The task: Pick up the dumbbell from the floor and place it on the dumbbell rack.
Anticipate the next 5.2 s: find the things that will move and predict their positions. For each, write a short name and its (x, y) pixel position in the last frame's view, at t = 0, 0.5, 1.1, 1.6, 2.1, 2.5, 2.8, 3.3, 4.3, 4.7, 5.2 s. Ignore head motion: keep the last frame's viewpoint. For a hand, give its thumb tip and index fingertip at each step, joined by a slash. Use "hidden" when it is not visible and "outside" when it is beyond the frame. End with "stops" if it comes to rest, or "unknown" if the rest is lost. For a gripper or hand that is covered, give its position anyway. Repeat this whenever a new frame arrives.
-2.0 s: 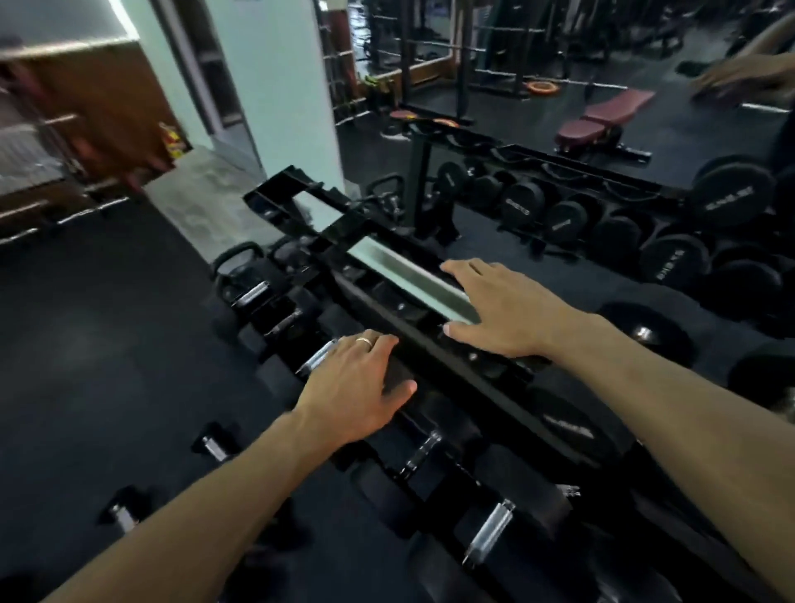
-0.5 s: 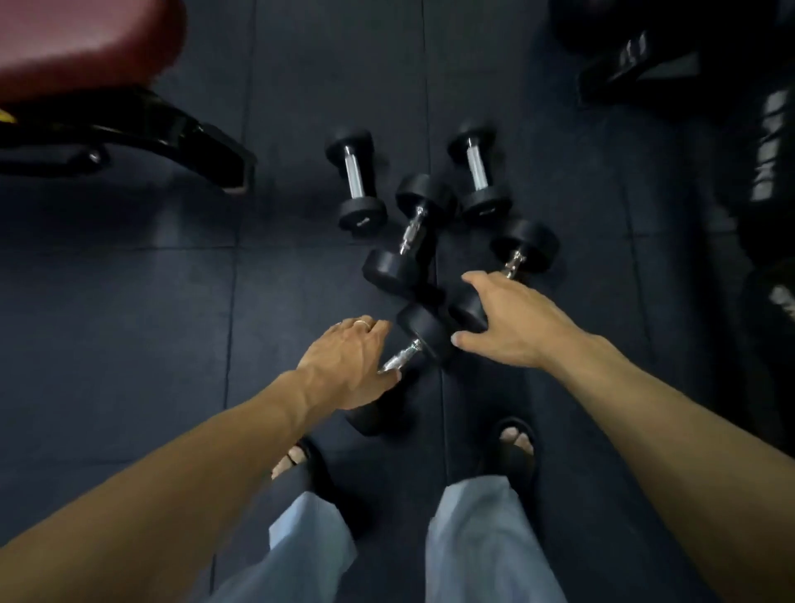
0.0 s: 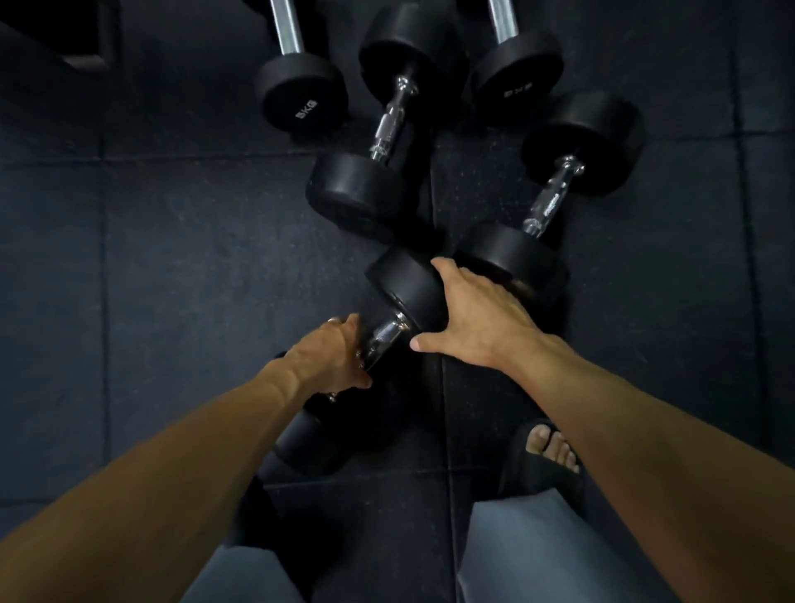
large black dumbbell with chrome handle: (369, 353) (365, 356) (376, 426) hidden hidden hidden hidden hidden hidden hidden hidden
left hand: (372, 384)/(360, 327) (370, 388)/(371, 340) (387, 467)/(377, 406) unknown
right hand: (410, 348)/(433, 259) (417, 340)/(429, 257) (441, 390)/(435, 274) unknown

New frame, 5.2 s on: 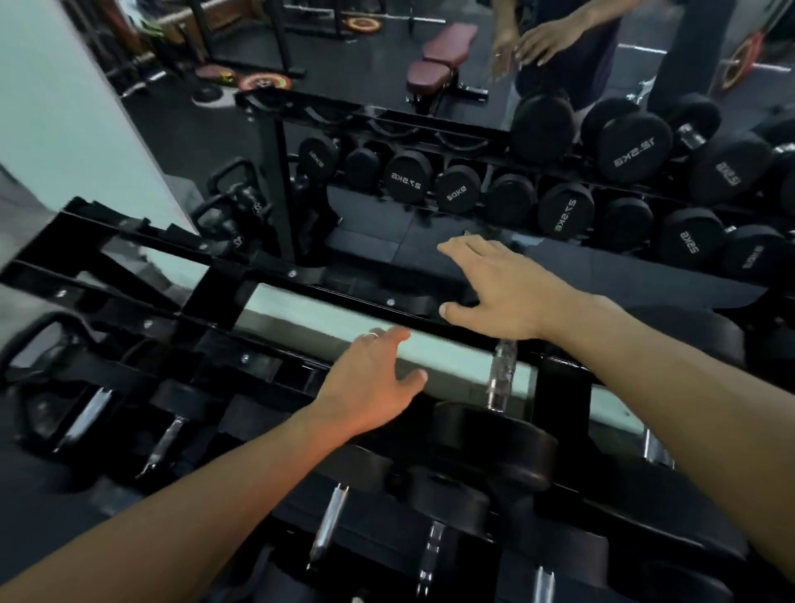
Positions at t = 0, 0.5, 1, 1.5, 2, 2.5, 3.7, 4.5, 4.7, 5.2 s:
large black dumbbell with chrome handle: hidden hidden hidden outside outside outside outside outside outside (325, 367)
left hand: (428, 368)/(410, 324) (229, 575)/(178, 503) outside outside outside outside outside outside outside/(155, 590) (338, 403)/(330, 350)
right hand: (441, 307)/(439, 240) (213, 496)/(174, 389) outside outside outside outside outside outside (135, 574)/(96, 420) (347, 305)/(335, 226)

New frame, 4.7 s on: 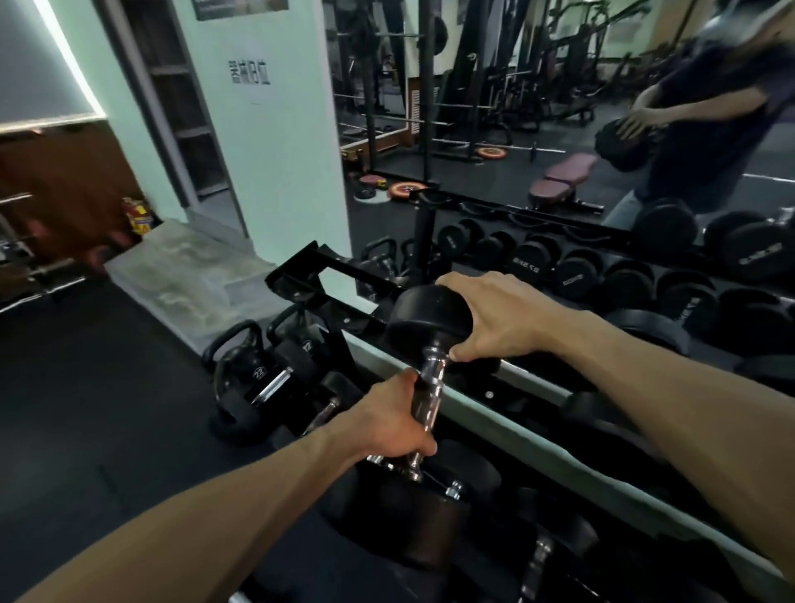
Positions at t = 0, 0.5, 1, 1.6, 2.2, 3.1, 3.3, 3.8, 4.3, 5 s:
large black dumbbell with chrome handle: (424, 410) (499, 335) (513, 329) (511, 343) stops
left hand: (437, 448)/(426, 396) (504, 360)/(499, 329) (517, 347)/(513, 326) (516, 362)/(511, 342) (521, 359)/(513, 340) (415, 333)/(389, 310) (351, 361)/(321, 335) outside outside outside
right hand: (447, 358)/(434, 295) (520, 298)/(515, 255) (532, 298)/(528, 265) (530, 314)/(526, 283) (529, 315)/(527, 285) (420, 300)/(412, 261) (357, 323)/(345, 273) (87, 542)/(57, 460) outside outside

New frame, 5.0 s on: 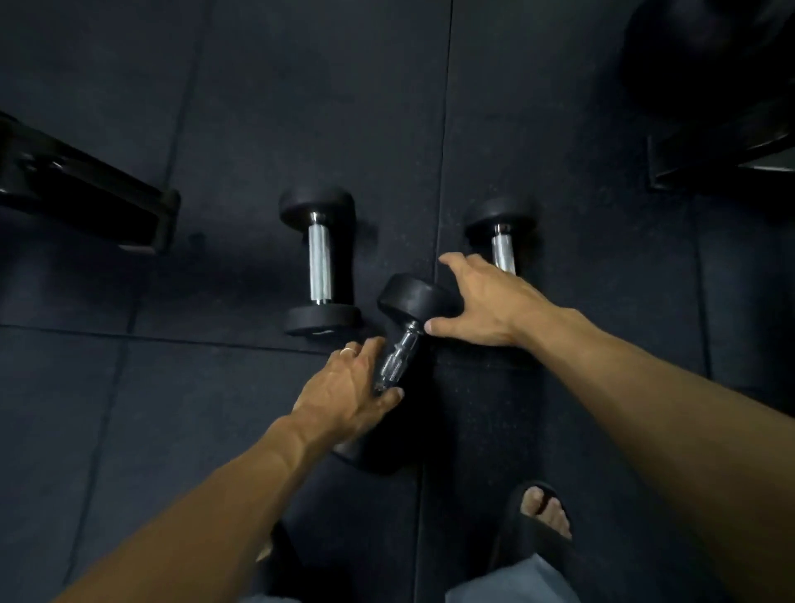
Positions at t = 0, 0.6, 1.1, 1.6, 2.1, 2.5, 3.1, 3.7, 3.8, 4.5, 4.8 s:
large black dumbbell with chrome handle: (393, 368) (396, 372) (427, 445) hidden hidden hidden hidden hidden hidden hidden hidden
left hand: (403, 388)/(383, 337) (402, 399)/(391, 357) (442, 490)/(428, 427) unknown
right hand: (425, 326)/(443, 253) (422, 340)/(423, 284) (487, 381)/(488, 268) unknown

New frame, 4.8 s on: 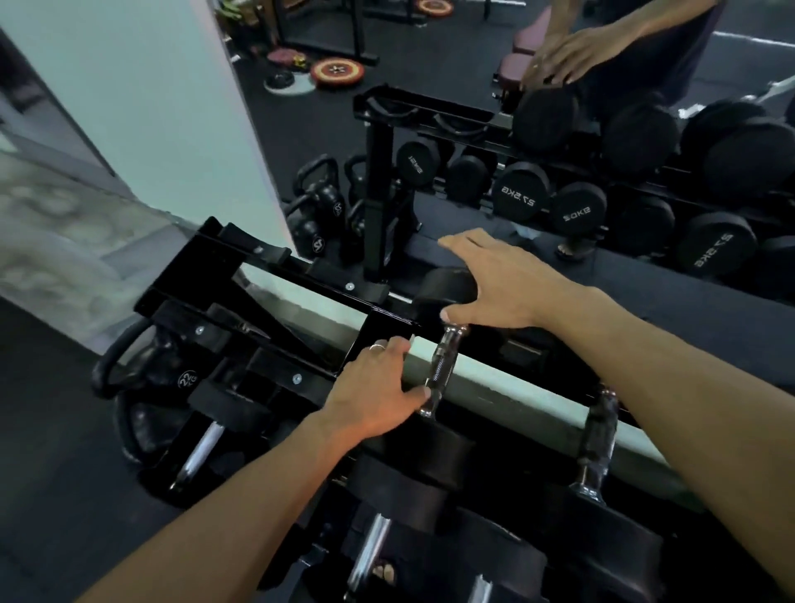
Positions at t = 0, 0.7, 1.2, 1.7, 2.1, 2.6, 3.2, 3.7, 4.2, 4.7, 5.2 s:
small black 5 kg dumbbell: outside outside outside outside outside outside outside outside outside outside (253, 350)
left hand: (432, 386)/(408, 342) outside unknown
right hand: (440, 314)/(438, 235) outside outside outside outside outside outside outside outside outside (273, 301)/(278, 279)

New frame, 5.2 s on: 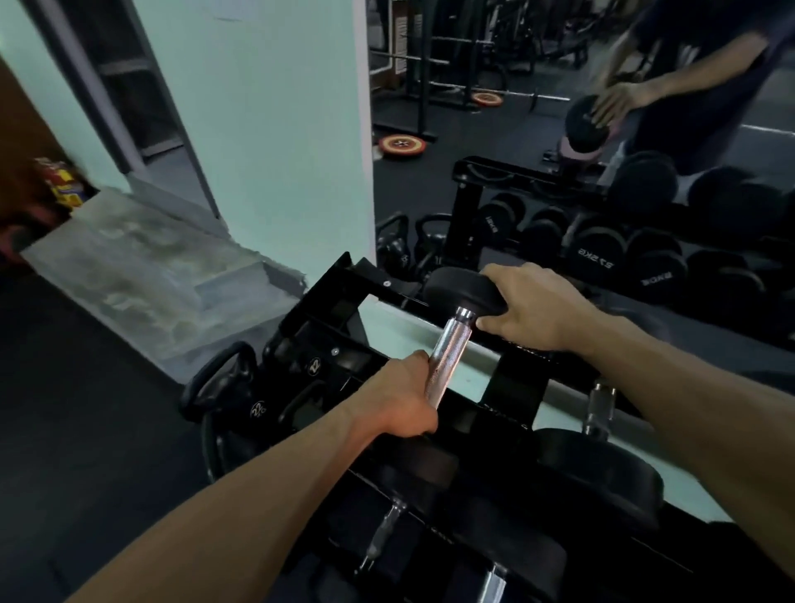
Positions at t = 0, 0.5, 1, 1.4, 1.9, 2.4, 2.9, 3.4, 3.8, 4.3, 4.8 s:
small black 5 kg dumbbell: (445, 363) (476, 332) (463, 343) (463, 341) (459, 350) (459, 350) hidden hidden hidden hidden hidden
left hand: (433, 422)/(430, 376) (454, 370)/(456, 343) (457, 378)/(453, 347) (461, 371)/(452, 336) (447, 329)/(425, 298) (287, 443)/(230, 381) unknown
right hand: (475, 318)/(479, 298) (506, 303)/(518, 291) (487, 308)/(496, 297) (489, 308)/(496, 292) (474, 282)/(473, 237) (298, 336)/(266, 254) outside outside outside outside outside

